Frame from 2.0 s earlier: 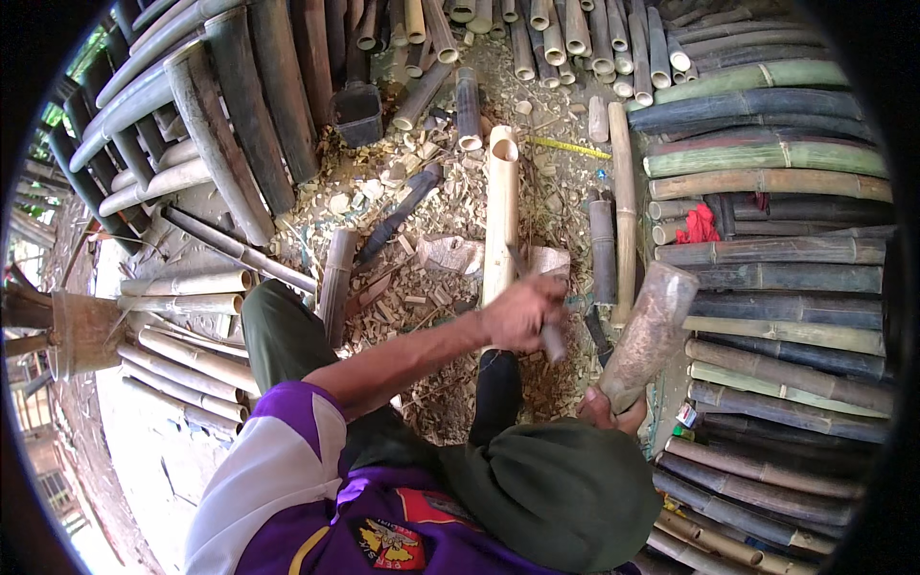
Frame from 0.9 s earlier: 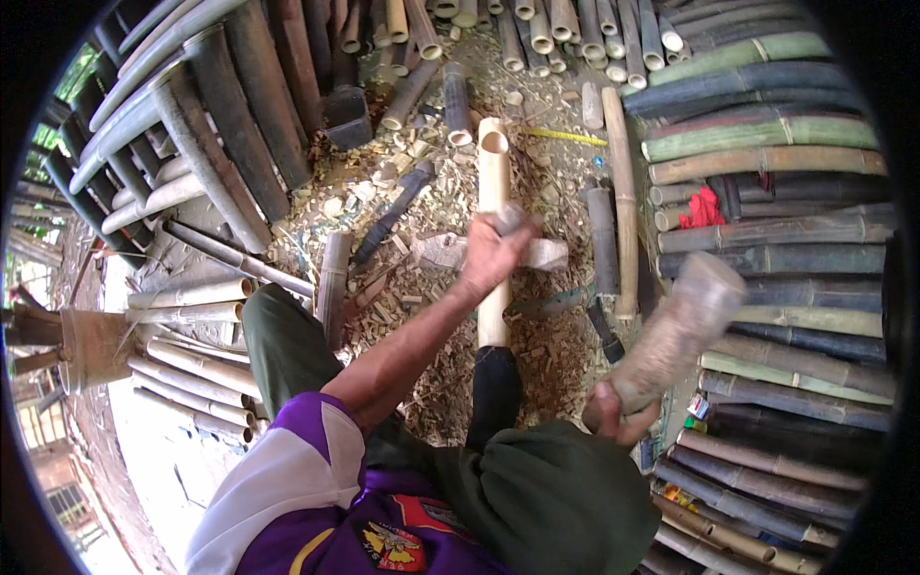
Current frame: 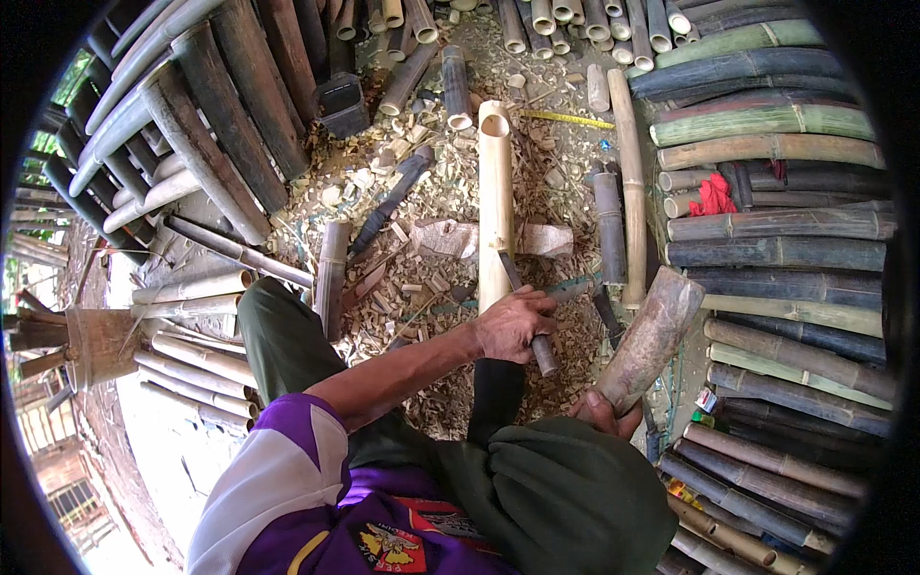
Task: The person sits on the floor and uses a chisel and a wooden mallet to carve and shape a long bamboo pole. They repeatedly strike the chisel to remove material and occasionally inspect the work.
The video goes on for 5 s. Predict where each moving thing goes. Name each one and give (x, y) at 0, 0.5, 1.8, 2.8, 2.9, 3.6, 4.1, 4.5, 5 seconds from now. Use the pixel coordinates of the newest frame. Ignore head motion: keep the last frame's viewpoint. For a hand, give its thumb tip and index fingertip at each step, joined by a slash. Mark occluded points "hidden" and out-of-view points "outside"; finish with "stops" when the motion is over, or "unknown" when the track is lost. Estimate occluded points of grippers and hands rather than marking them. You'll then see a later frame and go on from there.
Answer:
wood-handled chisel: (529, 319) (536, 288) (556, 175) (511, 154) (509, 165) (501, 168) (516, 177) (514, 170) (431, 199)
wooden club mallet: (650, 345) (600, 306) (599, 98) (667, 195) (658, 194) (719, 119) (634, 42) (570, 116) (584, 318)
left hand: (529, 354)/(547, 332) (556, 299)/(555, 290) (581, 186)/(558, 189) (556, 158)/(535, 181) (552, 170)/(528, 191) (536, 172)/(516, 191) (551, 182)/(531, 199) (550, 172)/(534, 189) (458, 177)/(458, 185)
right hand: (592, 395)/(617, 371) (588, 355)/(618, 338) (627, 169)/(636, 135) (662, 256)/(665, 240) (652, 257)/(655, 241) (717, 204)/(709, 178) (625, 107)/(636, 74) (583, 184)/(592, 163) (574, 350)/(579, 337)

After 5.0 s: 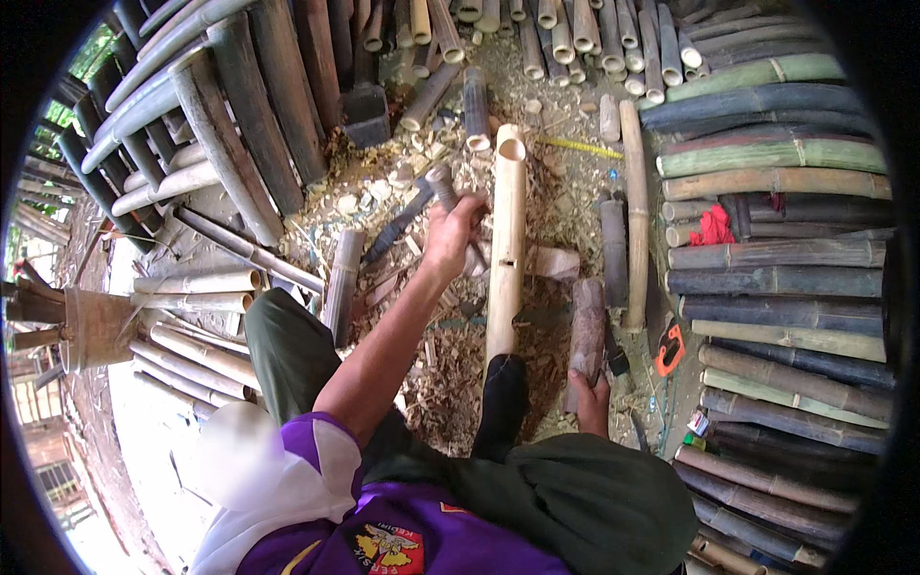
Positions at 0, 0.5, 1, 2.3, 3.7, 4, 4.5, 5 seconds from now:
wood-handled chisel: (456, 216) (524, 216) (531, 254) (417, 292) stops
wooden club mallet: (586, 339) (636, 266) (587, 260) (570, 364) (555, 361) stops
pale notched bamboo pole: (506, 247) (506, 247) (506, 247) (523, 273) (509, 202) stops
long dark-handled knife: (398, 223) (398, 223) (398, 223) (398, 223) (412, 212) (564, 254) (568, 286) (567, 281)
left hand: (479, 197)/(478, 205) (553, 227)/(545, 241) (552, 249)/(549, 248) (507, 434)/(503, 416) (385, 240)/(374, 238) (538, 329)/(532, 301) (441, 305)/(441, 284) (237, 281)/(228, 281)
right hand: (576, 369)/(581, 357) (616, 331)/(624, 304) (581, 328)/(606, 294) (576, 388)/(577, 396) (554, 323)/(554, 318) (542, 287)/(537, 272) (556, 317)/(565, 291) (579, 305)/(586, 283)

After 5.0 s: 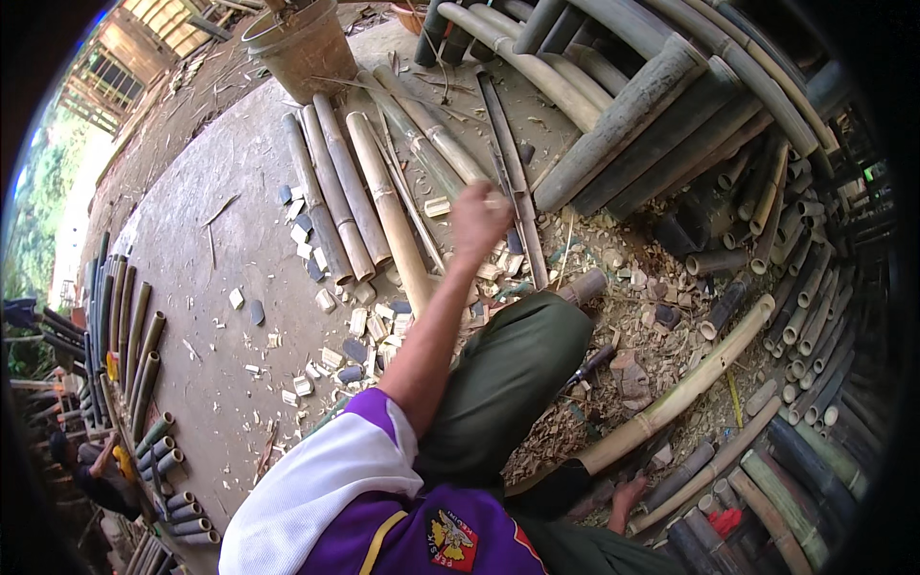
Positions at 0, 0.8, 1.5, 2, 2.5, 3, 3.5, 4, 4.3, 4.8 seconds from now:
grey-brown slender bamboo pole: (335, 194) (327, 193) (401, 200) (432, 197) stops
thick grey-brown bamboo tube: (713, 37) (713, 37) (713, 37) (713, 37) (713, 37) (713, 37) (713, 37) (728, 46) (745, 22) (729, 50)
left hand: (501, 199)/(490, 186) (353, 225)/(338, 227) (459, 244)/(454, 256) (381, 232)/(372, 221) (698, 243)/(701, 225) (587, 294)/(581, 259) (569, 296)/(566, 270) (574, 303)/(569, 281) stops
right hand: (621, 478)/(640, 470) (619, 479)/(636, 470) (621, 478)/(637, 471) (617, 477)/(629, 474) (615, 468)/(610, 470) (604, 473)/(613, 478) (808, 259)/(788, 251) (814, 138)/(792, 136) (829, 99)/(818, 103) (834, 150)/(854, 150)

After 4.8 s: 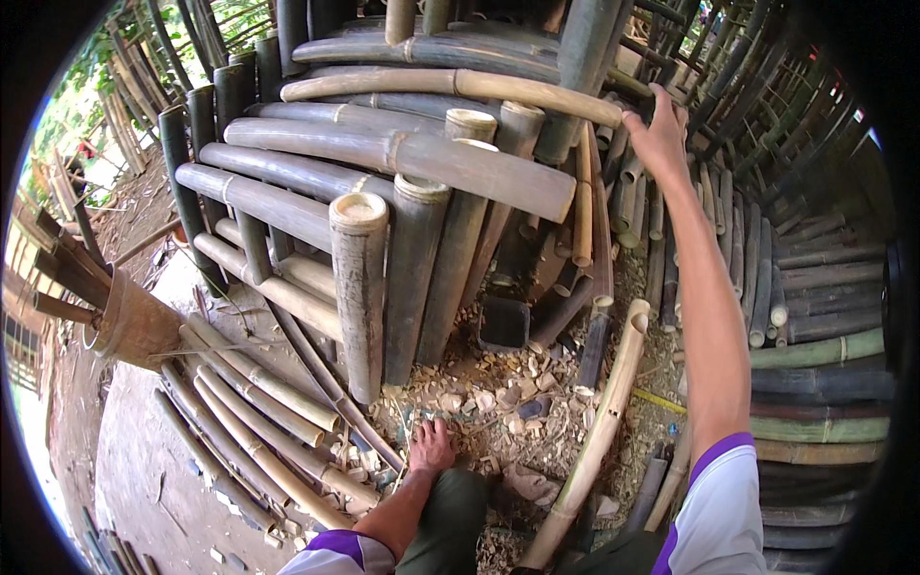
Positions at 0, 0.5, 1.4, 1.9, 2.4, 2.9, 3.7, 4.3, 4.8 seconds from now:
grey-brown slender bamboo pole: (287, 438) (287, 438) (287, 438) (287, 438) (287, 438) (280, 459) (343, 523) stops
tan slender bamboo pole: (460, 83) (428, 92) (720, 212) (386, 424) (327, 399) (329, 394) (344, 399) (474, 500) (558, 458)
left hand: (453, 440)/(438, 424) (449, 437)/(433, 423) (462, 429)/(441, 407) (426, 430)/(419, 423) (349, 414)/(318, 413) (322, 449)/(322, 440) (368, 422)/(336, 406) (507, 519)/(508, 499) (543, 565)/(558, 539)
right hand: (627, 111)/(655, 83) (575, 154)/(585, 94) (728, 429)/(755, 385) (545, 519)/(558, 484) (517, 551)/(521, 525) (512, 556)/(511, 537) (518, 557)/(521, 537) (595, 540)/(585, 529) (580, 532)/(599, 508)

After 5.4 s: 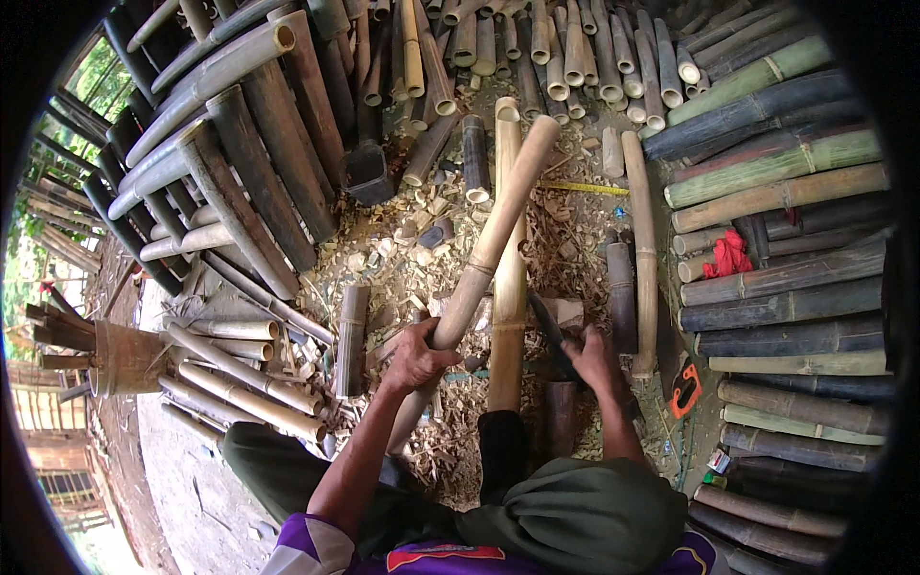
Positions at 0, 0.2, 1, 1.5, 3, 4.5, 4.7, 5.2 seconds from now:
long dark-handled knife: (551, 331) (546, 326) (546, 323) (578, 330) (623, 395) (558, 311) (551, 308) (551, 305)
tan slender bamboo pole: (477, 273) (465, 288) (471, 292) (459, 254) (623, 348) (631, 352) (624, 347) (628, 342)
left hand: (459, 357)/(448, 329) (464, 350)/(465, 316) (464, 340)/(467, 309) (458, 318)/(459, 290) (595, 374)/(621, 322) (662, 358)/(663, 327) (651, 351)/(652, 316) (649, 346)/(648, 313)
right hand: (573, 339)/(587, 323) (555, 358)/(567, 340) (553, 356)/(565, 339) (572, 352)/(565, 350) (667, 362)/(639, 350) (536, 349)/(539, 339) (534, 347)/(537, 338) (545, 344)/(547, 336)

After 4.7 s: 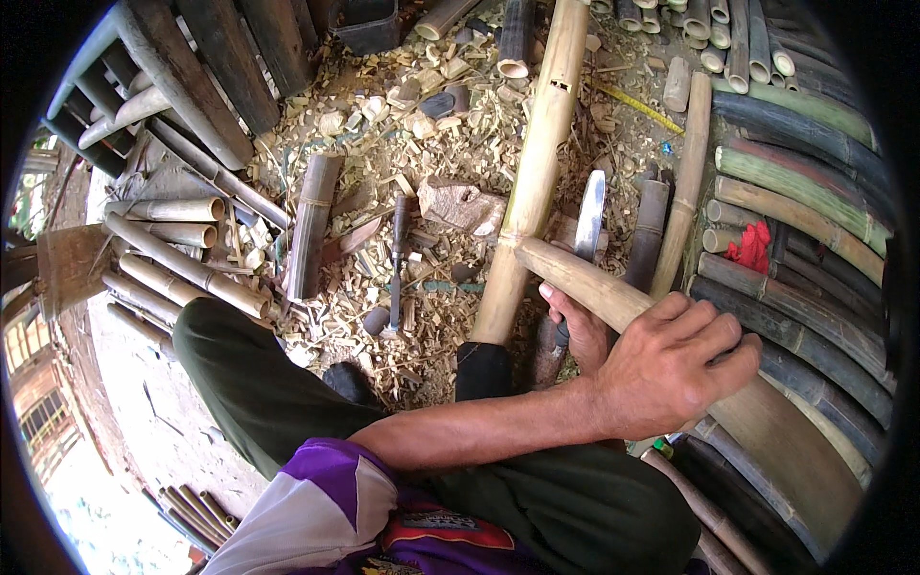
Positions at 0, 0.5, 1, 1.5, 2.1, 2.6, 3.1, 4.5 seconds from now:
long dark-handled knife: (585, 241) (586, 237) (595, 223) (583, 201) (642, 264) (682, 316) (668, 336) (419, 202)
tan slender bamboo pole: (676, 342) (681, 339) (686, 338) (692, 299) (699, 313) (714, 156) (707, 271) (707, 271)
left hand: (718, 381)/(739, 347) (721, 378)/(740, 345) (725, 387)/(746, 355) (736, 336)/(760, 297) (724, 339)/(748, 302) (750, 193)/(727, 155) (620, 296)/(609, 280) (412, 242)/(403, 256)
right hand: (553, 283)/(556, 270) (567, 283)/(569, 271) (567, 271)/(570, 260) (569, 255)/(572, 245) (593, 255)/(605, 243) (644, 340)/(645, 330) (647, 354)/(664, 355) (494, 276)/(531, 263)

